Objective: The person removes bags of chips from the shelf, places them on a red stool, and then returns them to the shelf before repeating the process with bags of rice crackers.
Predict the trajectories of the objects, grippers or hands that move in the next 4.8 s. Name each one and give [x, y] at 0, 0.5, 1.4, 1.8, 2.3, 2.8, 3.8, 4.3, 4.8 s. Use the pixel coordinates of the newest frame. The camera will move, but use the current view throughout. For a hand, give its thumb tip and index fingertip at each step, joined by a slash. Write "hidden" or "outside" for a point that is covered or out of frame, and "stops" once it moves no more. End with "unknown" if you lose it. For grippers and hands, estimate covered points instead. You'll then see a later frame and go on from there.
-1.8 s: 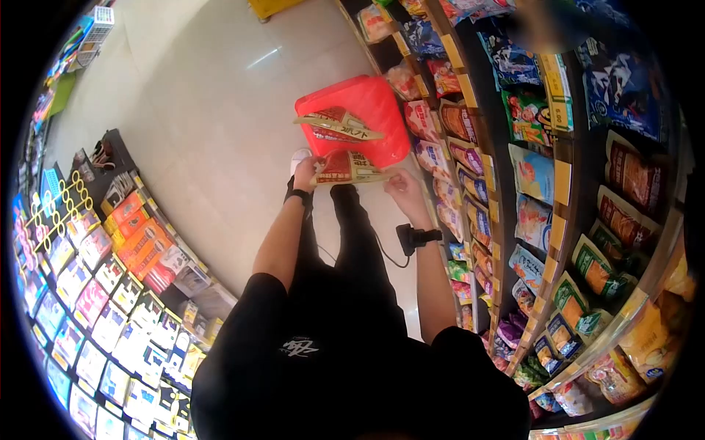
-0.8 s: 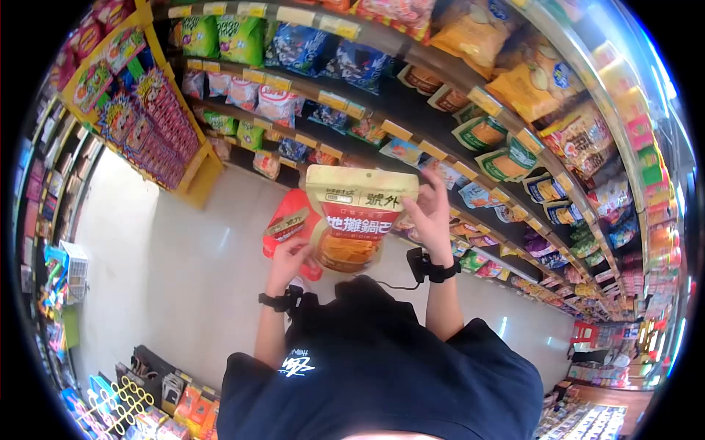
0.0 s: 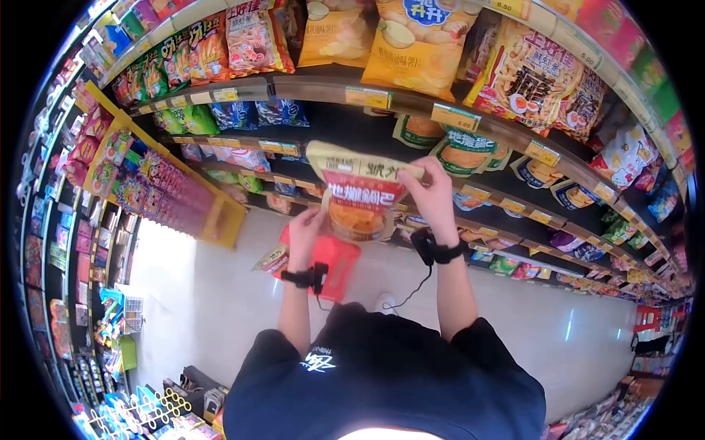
red and tan rice cracker bag: [361, 196] [341, 137] [347, 121] [339, 107] stops
left hand: [322, 211]/[326, 209] [314, 137]/[312, 138] [323, 111]/[324, 111] [313, 125]/[314, 122] [321, 224]/[321, 222] [294, 293]/[300, 294] [266, 282]/[264, 278] [280, 266]/[275, 259] [275, 270]/[277, 271]
right hand: [402, 174]/[408, 167] [375, 108]/[379, 112] [369, 112]/[381, 103] [353, 112]/[359, 110] [376, 159]/[378, 153] [354, 202]/[352, 198] [282, 245]/[280, 241] [273, 249]/[272, 244] [267, 247]/[265, 242]

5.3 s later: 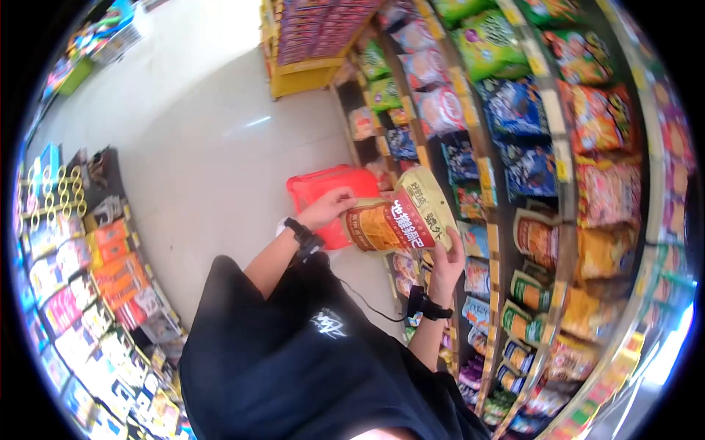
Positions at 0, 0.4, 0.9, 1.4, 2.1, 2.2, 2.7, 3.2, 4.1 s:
red and tan rice cracker bag: [399, 219] [431, 250] [418, 299] [425, 295] [433, 280] [433, 278] [459, 270] [521, 266] [523, 258]
left hand: [356, 201]/[355, 205] [376, 232]/[374, 235] [369, 288]/[363, 285] [378, 282]/[373, 279] [383, 260]/[375, 258] [383, 258]/[375, 257] [431, 243]/[429, 243] [503, 244]/[502, 240] [518, 234]/[515, 231]
right hand: [436, 241]/[449, 226] [454, 279]/[492, 266] [467, 303]/[487, 286] [476, 303]/[493, 288] [480, 294]/[496, 279] [480, 293]/[496, 278] [493, 297]/[499, 294] [536, 288]/[539, 287] [538, 278]/[540, 277]

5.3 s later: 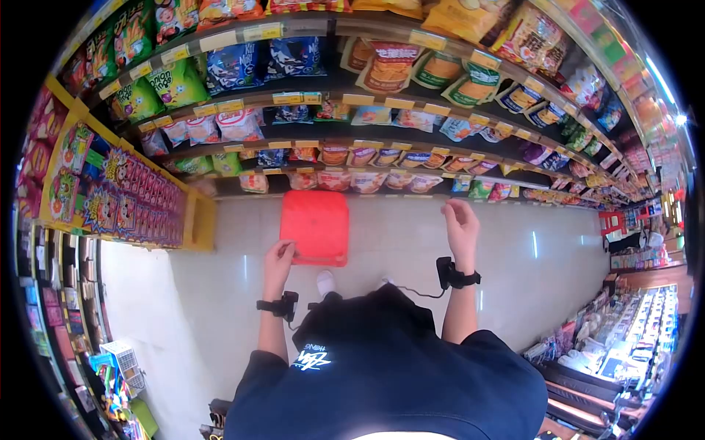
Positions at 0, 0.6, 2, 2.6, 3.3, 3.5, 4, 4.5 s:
left hand: [291, 242]/[294, 239] [390, 244]/[393, 242] [527, 203]/[525, 205] [565, 185]/[563, 187] [589, 172]/[588, 172] [592, 163]/[590, 162] [590, 152]/[586, 148] [590, 153]/[586, 150]
right hand: [448, 205]/[448, 201] [529, 273]/[526, 270] [586, 249]/[584, 249] [604, 240]/[602, 239] [616, 199]/[614, 199] [616, 186]/[614, 185] [606, 152]/[606, 150] [594, 152]/[592, 148]

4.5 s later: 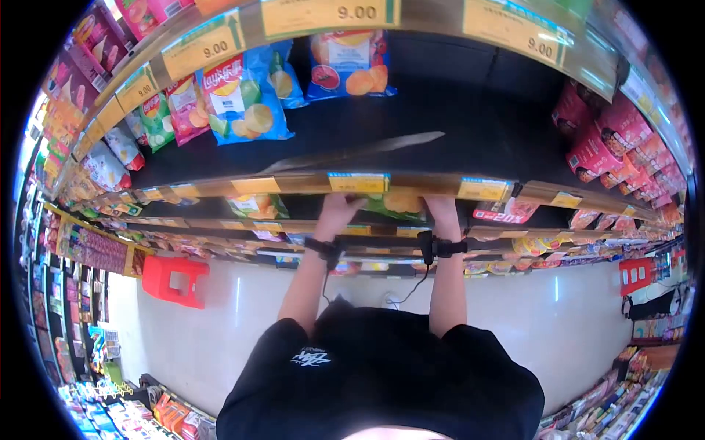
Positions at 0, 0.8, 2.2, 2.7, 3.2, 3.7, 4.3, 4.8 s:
green Lay's chip bag: [393, 202] [352, 245] [156, 350] [131, 323] [112, 300] [107, 285] [115, 271] [139, 277]
left hand: [364, 202]/[358, 196] [311, 290]/[309, 281] [170, 385]/[168, 380] [141, 358]/[140, 355] [118, 331]/[117, 328] [112, 311]/[113, 310] [110, 290]/[112, 289] [133, 289]/[136, 290]
right hand: [419, 189]/[423, 181] [378, 255]/[371, 231] [150, 352]/[146, 339] [126, 322]/[124, 310] [111, 306]/[108, 292] [99, 269]/[101, 265] [116, 247]/[117, 250] [141, 260]/[143, 261]

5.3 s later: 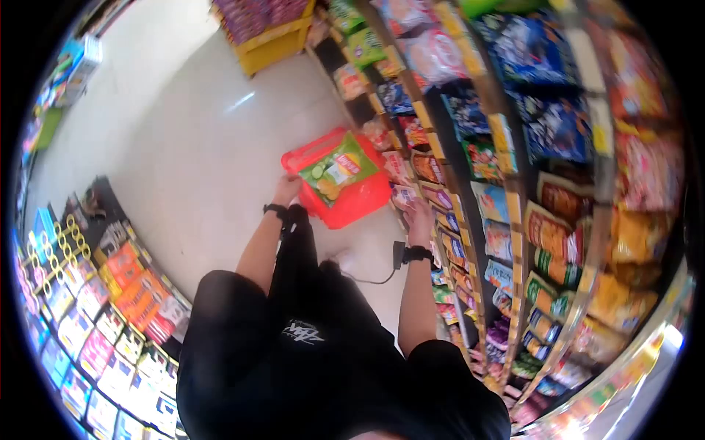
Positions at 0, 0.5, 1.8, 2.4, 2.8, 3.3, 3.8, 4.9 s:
green Lay's chip bag: [520, 370] [520, 370] [520, 370] [520, 370] [520, 370] [520, 370] [519, 374] [482, 394]
left hand: [299, 176]/[300, 174] [384, 256]/[381, 257] [492, 350]/[488, 351] [503, 373]/[501, 372] [505, 374]/[508, 372] [512, 365]/[517, 358] [516, 368]/[520, 363] [461, 397]/[461, 395]
right hand: [416, 200]/[414, 195] [489, 331]/[488, 326] [475, 409]/[475, 407] [487, 413]/[487, 411] [497, 402]/[498, 400] [524, 384]/[527, 382] [527, 380]/[527, 375] [498, 393]/[499, 390]

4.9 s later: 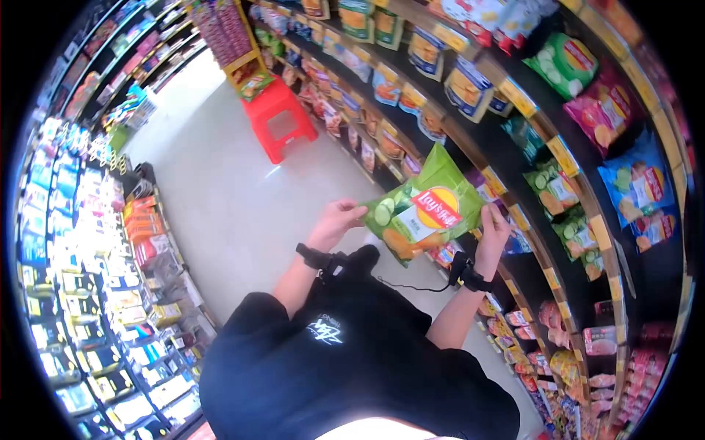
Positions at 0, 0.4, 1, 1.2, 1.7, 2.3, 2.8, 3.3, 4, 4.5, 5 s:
green Lay's chip bag: [426, 207] [333, 169] [200, 137] [203, 136] [233, 86] [261, 86] [264, 97] [270, 98] stops
left hand: [360, 207]/[362, 208] [274, 185]/[278, 186] [183, 169]/[188, 158] [187, 164]/[191, 157] [206, 109]/[213, 106] [238, 95]/[242, 95] [247, 103]/[250, 105] [251, 110]/[252, 115] [283, 78]/[282, 84] [337, 124]/[333, 130] [408, 144]/[408, 148]
right hand: [484, 207]/[481, 201] [396, 146]/[392, 143] [222, 98]/[222, 102] [222, 97]/[224, 99] [259, 57]/[262, 59] [287, 77]/[289, 78] [284, 89]/[288, 92] [289, 85]/[292, 87] [328, 67]/[331, 69] [387, 216]/[393, 216] [417, 300]/[420, 298]

